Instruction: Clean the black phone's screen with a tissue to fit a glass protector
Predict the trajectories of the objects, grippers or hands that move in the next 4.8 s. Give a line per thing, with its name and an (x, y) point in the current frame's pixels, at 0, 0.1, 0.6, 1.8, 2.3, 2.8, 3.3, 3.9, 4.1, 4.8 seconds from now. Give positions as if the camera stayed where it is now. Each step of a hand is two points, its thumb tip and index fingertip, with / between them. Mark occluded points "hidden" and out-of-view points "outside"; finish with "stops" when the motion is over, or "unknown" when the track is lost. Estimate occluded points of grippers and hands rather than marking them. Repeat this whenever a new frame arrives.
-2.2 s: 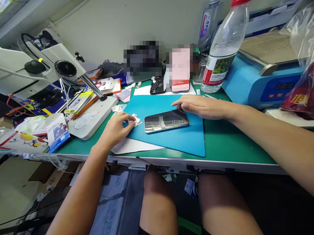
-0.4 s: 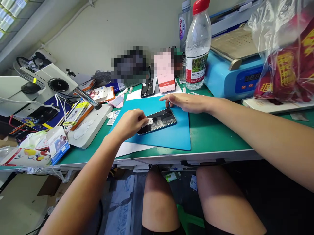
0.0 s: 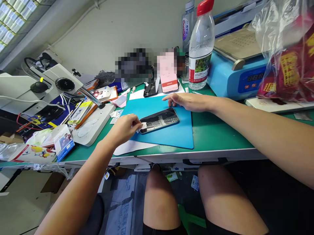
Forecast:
white tissue: (143, 126) (142, 126) (149, 119) (161, 112) (147, 123) (171, 113) (171, 112) (146, 127) (148, 127) (173, 122)
left hand: (143, 125)/(141, 120) (142, 125)/(141, 121) (148, 119)/(146, 115) (161, 110)/(158, 107) (147, 121)/(145, 117) (170, 111)/(167, 106) (169, 111)/(166, 106) (147, 125)/(145, 121) (149, 126)/(146, 122) (173, 120)/(170, 117)

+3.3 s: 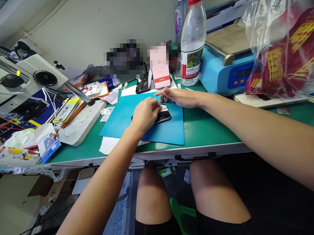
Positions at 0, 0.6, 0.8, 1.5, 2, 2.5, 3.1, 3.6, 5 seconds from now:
white tissue: (163, 108) (138, 124) (140, 124) (165, 118) (146, 119) (160, 117) (168, 115) (142, 114) (137, 110)
black smartphone: (158, 117) (158, 117) (158, 117) (158, 117) (158, 117) (158, 117) (158, 117) (158, 117) (144, 105)
left hand: (162, 106)/(159, 102) (139, 121)/(137, 118) (141, 122)/(138, 119) (165, 116)/(162, 112) (147, 117)/(143, 114) (159, 115)/(155, 113) (167, 114)/(163, 113) (142, 112)/(140, 109) (141, 97)/(140, 93)
right hand: (163, 84)/(154, 98) (164, 82)/(153, 97) (164, 83)/(152, 97) (165, 83)/(153, 99) (162, 84)/(152, 99) (162, 84)/(153, 98) (162, 86)/(153, 98) (161, 87)/(153, 99) (157, 119)/(150, 98)

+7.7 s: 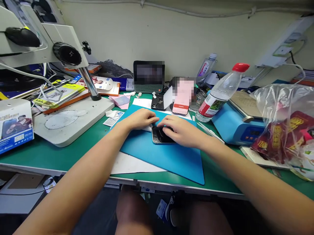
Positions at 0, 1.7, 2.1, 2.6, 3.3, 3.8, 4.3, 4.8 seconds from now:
black-rimmed glass screen protector: (163, 136) (163, 136) (163, 136) (171, 134) (171, 134) (170, 131) (184, 120) (176, 118)
left hand: (160, 123)/(158, 118) (158, 123)/(157, 118) (157, 125)/(157, 121) (156, 128)/(156, 124) (157, 128)/(156, 125) (160, 124)/(159, 120) (169, 135)/(168, 107) (166, 128)/(164, 115)
right hand: (164, 128)/(157, 129) (145, 149)/(155, 131) (146, 149)/(156, 131) (146, 149)/(156, 131) (146, 147)/(154, 129) (152, 140)/(154, 121) (190, 119)/(189, 94) (202, 99)/(189, 91)

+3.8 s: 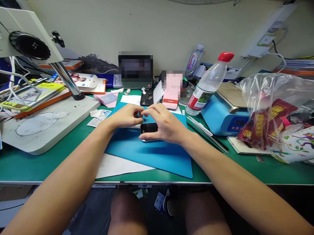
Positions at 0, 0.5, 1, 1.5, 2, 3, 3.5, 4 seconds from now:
white tissue: (134, 126) (134, 126) (134, 126) (134, 126) (135, 124) (159, 133) (167, 130) (160, 134)
black-rimmed glass screen protector: (158, 127) (169, 114) (164, 112) (163, 111) (160, 116) stops
left hand: (149, 120)/(148, 116) (157, 131)/(155, 102) (155, 124)/(153, 111) (145, 116)/(145, 109) (145, 114)/(144, 107) (180, 157)/(162, 132) (186, 147)/(165, 128) (179, 152)/(160, 131)
right hand: (139, 137)/(141, 117) (173, 113)/(173, 87) (186, 91)/(175, 84) (170, 96)/(170, 85) (170, 116)/(170, 121) (175, 111)/(171, 121) (172, 114)/(175, 122) (173, 116)/(175, 125)

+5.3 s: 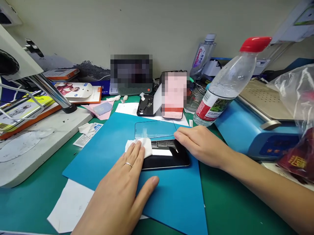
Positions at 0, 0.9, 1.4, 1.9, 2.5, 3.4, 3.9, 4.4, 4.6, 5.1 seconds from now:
white tissue: (139, 148) (177, 156) (141, 152) (141, 153) (159, 156) (145, 154) (135, 150) (165, 153) (168, 157) (136, 157)
left hand: (156, 177)/(147, 144) (229, 224)/(189, 158) (168, 187)/(152, 150) (167, 186)/(153, 149) (202, 204)/(176, 156) (178, 190)/(159, 153) (161, 173)/(148, 146) (207, 195)/(180, 155) (198, 188)/(187, 164) (147, 177)/(148, 158)
right hand: (174, 132)/(186, 145) (175, 136)/(181, 148) (169, 138)/(169, 143) (169, 139)/(169, 145) (171, 140)/(171, 146) (173, 137)/(175, 149) (176, 131)/(168, 139) (181, 130)/(181, 146) (181, 136)/(175, 146) (175, 133)/(189, 159)

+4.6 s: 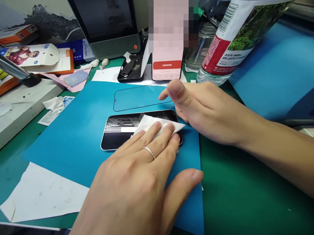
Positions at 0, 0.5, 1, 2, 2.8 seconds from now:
white tissue: (158, 129) (108, 132) (136, 134) (111, 120) (159, 124)
left hand: (195, 168)/(183, 136) (119, 156)/(128, 132) (171, 173)/(163, 134) (147, 157)/(134, 114) (217, 182)/(183, 124)
right hand: (166, 80)/(167, 113) (156, 78)/(187, 128) (144, 95)/(182, 122) (155, 102)/(170, 117) (166, 97)/(166, 113)

